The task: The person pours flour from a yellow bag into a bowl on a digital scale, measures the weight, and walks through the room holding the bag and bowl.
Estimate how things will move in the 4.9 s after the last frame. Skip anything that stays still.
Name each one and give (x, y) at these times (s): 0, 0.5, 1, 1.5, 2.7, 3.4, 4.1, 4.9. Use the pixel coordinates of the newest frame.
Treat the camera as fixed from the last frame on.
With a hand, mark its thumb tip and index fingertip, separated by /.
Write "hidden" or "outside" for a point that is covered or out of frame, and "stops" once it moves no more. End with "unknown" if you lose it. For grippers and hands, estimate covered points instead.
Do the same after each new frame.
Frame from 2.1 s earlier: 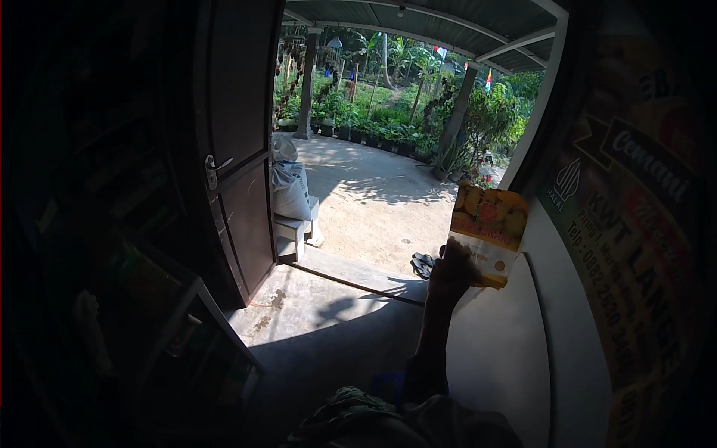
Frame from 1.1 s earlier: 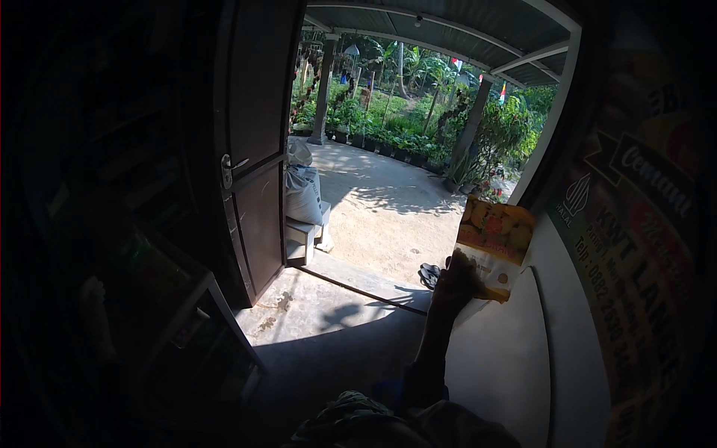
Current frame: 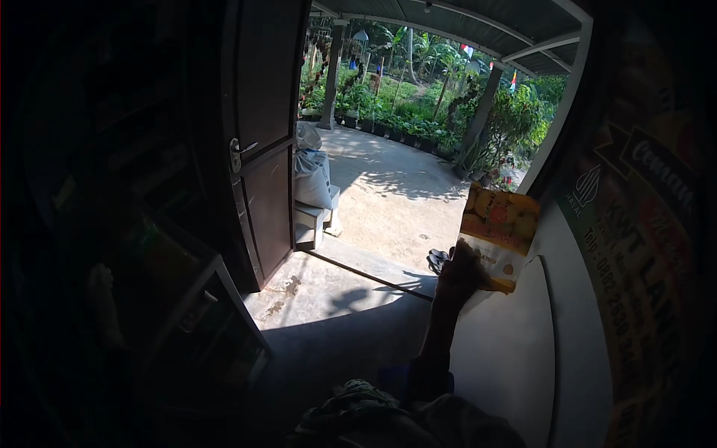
yellow Rose Brand flour bag: (496, 237) (495, 240) (493, 237) (490, 228) (481, 226) (472, 223) (271, 285) (188, 400)
left hand: (98, 277)/(99, 270) (100, 271)/(101, 264) (98, 274)/(98, 264) (101, 276)/(101, 266) (106, 270)/(106, 265) (103, 274)/(101, 265) (273, 355)/(255, 342) (199, 433)/(176, 431)
right hand: (477, 261)/(469, 248) (470, 263)/(465, 251) (474, 262)/(467, 248) (465, 255)/(461, 245) (443, 250)/(444, 241) (429, 255)/(440, 240) (288, 336)/(285, 329) (231, 418)/(216, 414)

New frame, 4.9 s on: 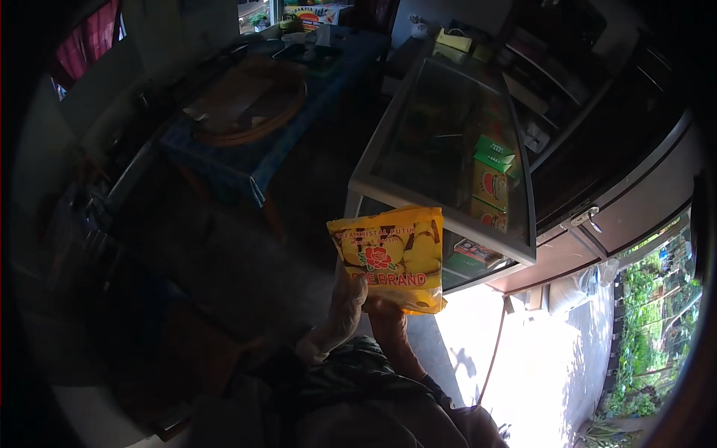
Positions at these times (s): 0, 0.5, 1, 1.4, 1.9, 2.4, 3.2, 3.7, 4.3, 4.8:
yellow Rose Brand flour bag: (390, 260) (317, 225) (315, 116) (261, 49) (220, 39) (226, 44) (256, 27) (277, 23) (273, 35) (285, 29)
left hand: (366, 283)/(352, 251) (270, 236)/(259, 204) (155, 197)/(166, 181) (109, 227)/(118, 226) (103, 168)/(108, 168) (130, 108)/(136, 110) (208, 46)/(213, 49) (275, 30)/(279, 40) (298, 43)/(310, 46) (300, 40)/(312, 41)
right hand: (376, 304)/(372, 285) (312, 266)/(313, 245) (300, 150)/(306, 139) (250, 74)/(261, 65) (211, 60)/(222, 53) (213, 58)/(226, 54) (244, 37)/(255, 37) (264, 31)/(275, 32) (265, 36)/(269, 41) (277, 29)/(280, 34)

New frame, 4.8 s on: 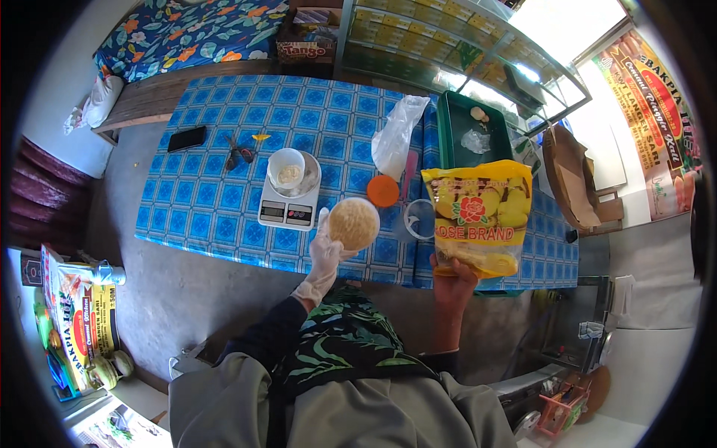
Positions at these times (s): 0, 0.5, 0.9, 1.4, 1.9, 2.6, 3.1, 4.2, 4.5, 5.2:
yellow Rose Brand flour bag: (477, 220) (451, 204) (402, 195) (400, 193) (398, 195) (397, 195) (406, 187) (392, 192) (390, 191) (397, 193)
round white tub of flour: (354, 224) (356, 206) stops
left hand: (340, 240)/(329, 207) (344, 220)/(338, 194) (388, 219)/(393, 207) (369, 207)/(386, 193) (365, 211)/(380, 196) (364, 213)/(377, 199) (378, 220)/(386, 201) (370, 211)/(385, 197) (368, 208)/(384, 193) (380, 209)/(392, 203)
right hand: (458, 262)/(472, 235) (448, 252)/(456, 224) (421, 230)/(422, 219) (424, 215)/(423, 210) (431, 216)/(426, 215) (433, 214)/(427, 213) (438, 211)/(434, 209) (427, 208)/(429, 207) (424, 205)/(430, 207) (445, 221)/(444, 215)

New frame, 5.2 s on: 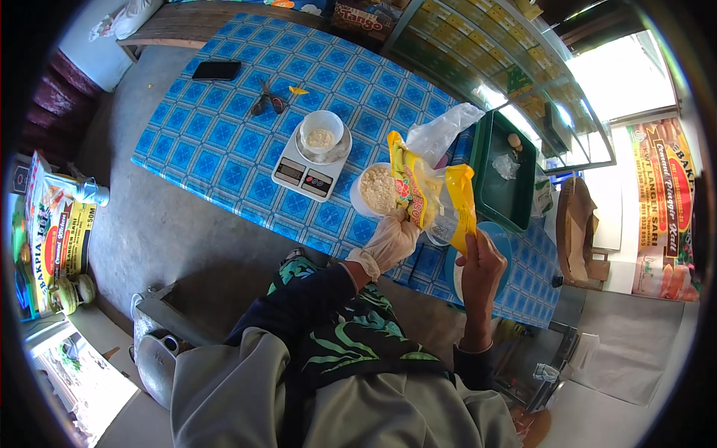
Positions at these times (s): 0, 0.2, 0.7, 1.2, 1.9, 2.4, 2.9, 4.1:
yellow Rose Brand flour bag: (428, 193) (423, 196) (429, 200) (437, 196) (436, 195) (451, 198) (441, 197) (439, 194)
right hand: (471, 236)/(471, 230) (473, 239)/(473, 236) (486, 242)/(484, 241) (480, 248)/(481, 242) (460, 254)/(479, 238) (477, 258)/(467, 254) (462, 255)/(459, 247) (471, 249)/(465, 243)

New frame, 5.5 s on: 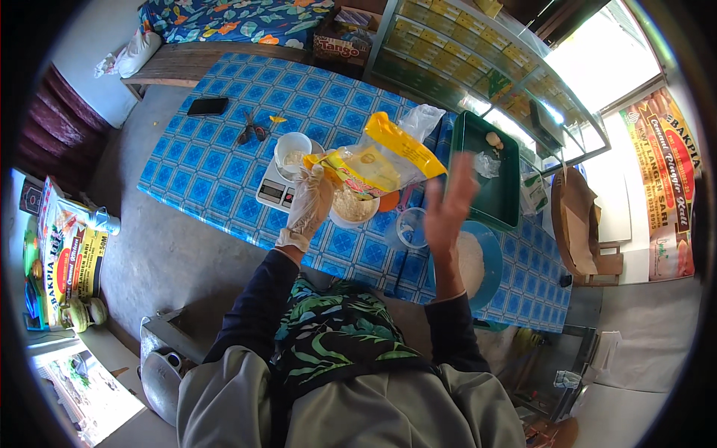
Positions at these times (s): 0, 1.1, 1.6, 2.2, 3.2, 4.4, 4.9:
yellow Rose Brand flour bag: (375, 160) (375, 153) (378, 149) (368, 146) (367, 164) (373, 153) (381, 150)
left hand: (320, 163)/(324, 149) (327, 172)/(327, 158) (327, 171)/(326, 160) (318, 171)/(318, 160) (336, 158)/(344, 151) (332, 164)/(339, 153) (328, 153)/(335, 147)
right hand: (442, 178)/(461, 158) (425, 175)/(405, 159) (411, 186)/(394, 175) (383, 205)/(408, 181) (389, 183)/(434, 158) (401, 175)/(405, 167) (444, 161)/(440, 152)

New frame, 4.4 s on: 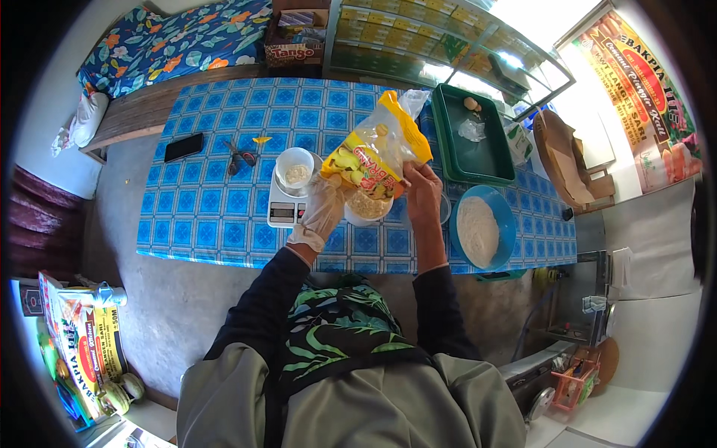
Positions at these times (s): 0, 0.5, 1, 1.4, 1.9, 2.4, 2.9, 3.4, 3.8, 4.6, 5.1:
yellow Rose Brand flour bag: (378, 151) (386, 147) (397, 144) (432, 141) (429, 173) (418, 178) (417, 185) (423, 196) (413, 197) (396, 158) (510, 202)
left hand: (339, 172)/(343, 159) (334, 162)/(338, 154) (339, 145)/(346, 137) (355, 177)/(363, 171) (381, 189)/(386, 188) (375, 207)/(404, 192) (370, 208)/(398, 188) (367, 194)/(384, 185) (358, 210)/(397, 193) (389, 190)/(396, 187) (498, 220)/(507, 221)
right hand: (411, 165)/(411, 157) (448, 144)/(442, 136) (456, 149)/(449, 146) (470, 178)/(458, 173) (460, 210)/(445, 211) (464, 205)/(454, 211) (456, 219)/(446, 227) (449, 239)/(440, 254) (461, 231)/(452, 238) (413, 209)/(400, 209) (515, 254)/(514, 252)

